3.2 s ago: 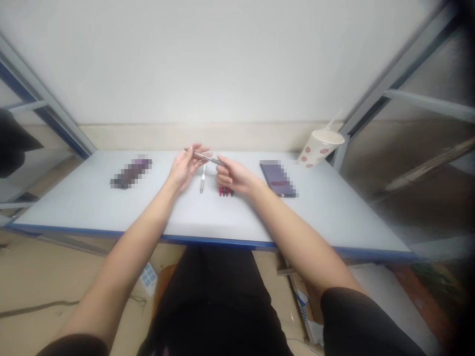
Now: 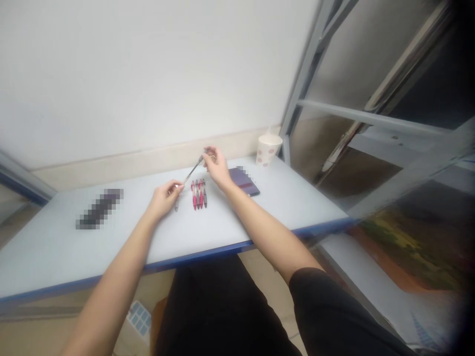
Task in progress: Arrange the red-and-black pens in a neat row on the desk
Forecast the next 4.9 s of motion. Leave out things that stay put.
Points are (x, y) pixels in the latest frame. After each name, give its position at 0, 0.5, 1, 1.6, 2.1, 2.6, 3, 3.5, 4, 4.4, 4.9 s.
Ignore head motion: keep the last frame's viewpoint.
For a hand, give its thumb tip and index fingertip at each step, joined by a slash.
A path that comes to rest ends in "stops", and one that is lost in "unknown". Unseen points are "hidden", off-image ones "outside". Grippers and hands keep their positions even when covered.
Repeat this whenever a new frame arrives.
black pen with clear barrel: (191, 172) (192, 172) (191, 174) (182, 178) (181, 180) (180, 178) (178, 180) stops
left hand: (183, 187)/(183, 188) (182, 187)/(182, 189) (183, 187)/(183, 190) (179, 182)/(179, 186) (178, 181)/(178, 189) (176, 180)/(171, 181) (176, 180)/(170, 180) (175, 180)/(169, 178) (166, 172)/(166, 177) (159, 174)/(161, 175) (159, 175)/(162, 175)
right hand: (202, 153)/(204, 149) (204, 151)/(207, 149) (206, 153)/(207, 149) (194, 170)/(196, 169) (190, 173)/(197, 177) (191, 179)/(191, 176) (188, 178)/(193, 182) (188, 178)/(190, 181) (187, 181)/(190, 179) (180, 182)/(187, 185) (182, 179)/(185, 190)

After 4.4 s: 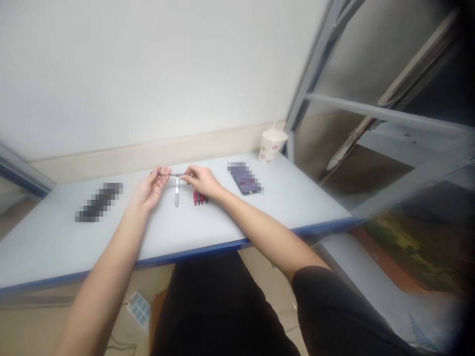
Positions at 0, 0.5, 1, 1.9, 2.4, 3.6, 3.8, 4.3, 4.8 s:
black pen with clear barrel: (176, 175) (177, 175) (184, 192) (189, 185) stops
white and silver pen: (177, 192) (177, 192) (177, 192) (171, 193) (172, 188) (172, 190) (171, 190) (170, 193) (166, 194)
left hand: (159, 168)/(161, 169) (159, 169)/(161, 169) (178, 176)/(175, 174) (176, 191)/(173, 178) (177, 187)/(170, 172) (179, 183)/(176, 170) (178, 181)/(177, 170) stops
right hand: (180, 176)/(187, 180) (182, 174)/(185, 185) (175, 188)/(180, 184) (188, 177)/(187, 167) (186, 178)/(183, 172) (186, 174)/(186, 169) stops

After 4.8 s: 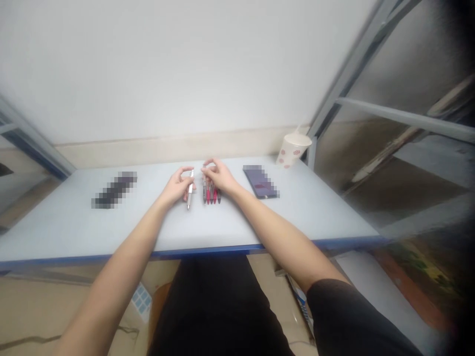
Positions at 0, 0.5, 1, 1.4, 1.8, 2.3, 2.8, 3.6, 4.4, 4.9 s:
white and silver pen: (191, 189) (191, 190) (192, 190) (192, 191) (193, 190) (184, 176) (195, 171) (195, 174) (194, 174) (202, 174)
left hand: (195, 177)/(194, 170) (193, 179)/(192, 171) (194, 179)/(194, 172) (195, 181)/(194, 173) (194, 181)/(192, 174) (182, 168)/(175, 165) (193, 170)/(191, 174) (192, 174)/(191, 177) (192, 173)/(192, 175) (197, 174)/(194, 184)
right hand: (202, 168)/(205, 165) (199, 166)/(202, 164) (200, 165)/(203, 163) (197, 175)/(198, 168) (202, 180)/(202, 176) (189, 178)/(201, 188) (203, 160)/(211, 179) (203, 175)/(204, 177) (202, 174)/(205, 178) (209, 175)/(207, 170)

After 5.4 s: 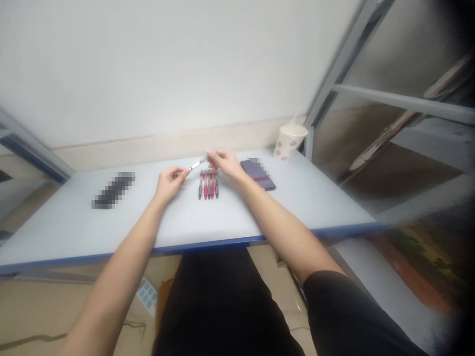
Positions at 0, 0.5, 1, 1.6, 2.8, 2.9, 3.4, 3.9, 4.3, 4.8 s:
right hand: (203, 152)/(209, 163) (204, 158)/(208, 161) (210, 158)/(211, 151) (217, 148)/(217, 146) (222, 147)/(222, 146) (220, 147)/(221, 147) (215, 152)/(216, 152) (209, 158)/(212, 158) (206, 161)/(207, 162) (201, 158)/(210, 172)

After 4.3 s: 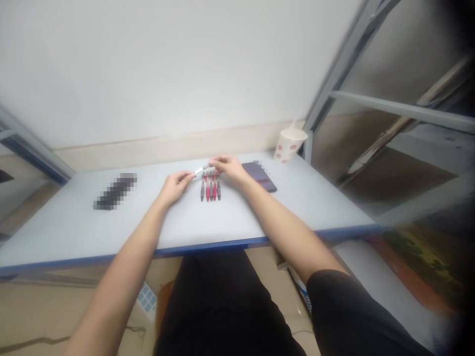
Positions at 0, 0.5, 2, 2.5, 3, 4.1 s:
white and silver pen: (199, 171) (193, 170) (187, 170) (188, 170) (185, 171) (188, 186)
left hand: (195, 175)/(196, 178) (190, 170)/(187, 170) (183, 163)/(181, 167) (182, 160)/(180, 168) (189, 163)/(177, 159) (193, 177)/(188, 168)
right hand: (209, 162)/(210, 163) (205, 160)/(213, 173) (200, 176)/(201, 172) (198, 174)/(202, 180) (190, 180)/(194, 184) (214, 179)/(217, 182)

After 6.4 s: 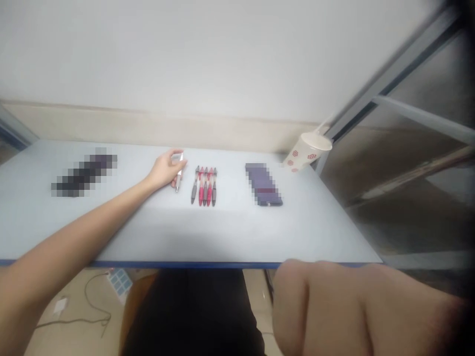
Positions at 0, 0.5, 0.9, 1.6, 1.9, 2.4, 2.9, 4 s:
white and silver pen: (180, 173) (182, 180) (184, 181) (186, 184) stops
black pen with clear barrel: (215, 187) (215, 187) (219, 189) (216, 187) (206, 186) (209, 172) (203, 183) (197, 176)
red pen with clear barrel: (202, 186) (202, 186) (202, 186) (200, 187) (191, 186) stops
black pen with clear barrel: (206, 187) (206, 187) (206, 187) (204, 187) (196, 186) stops
red pen with clear barrel: (210, 187) (210, 187) (210, 187) (209, 188) (200, 187) stops
left hand: (186, 162)/(184, 154) (191, 169)/(190, 162) (191, 173)/(190, 164) (195, 173)/(192, 163) (194, 173)/(197, 167) (195, 172)/(199, 157) (198, 180)/(191, 189) (190, 174)/(181, 187)

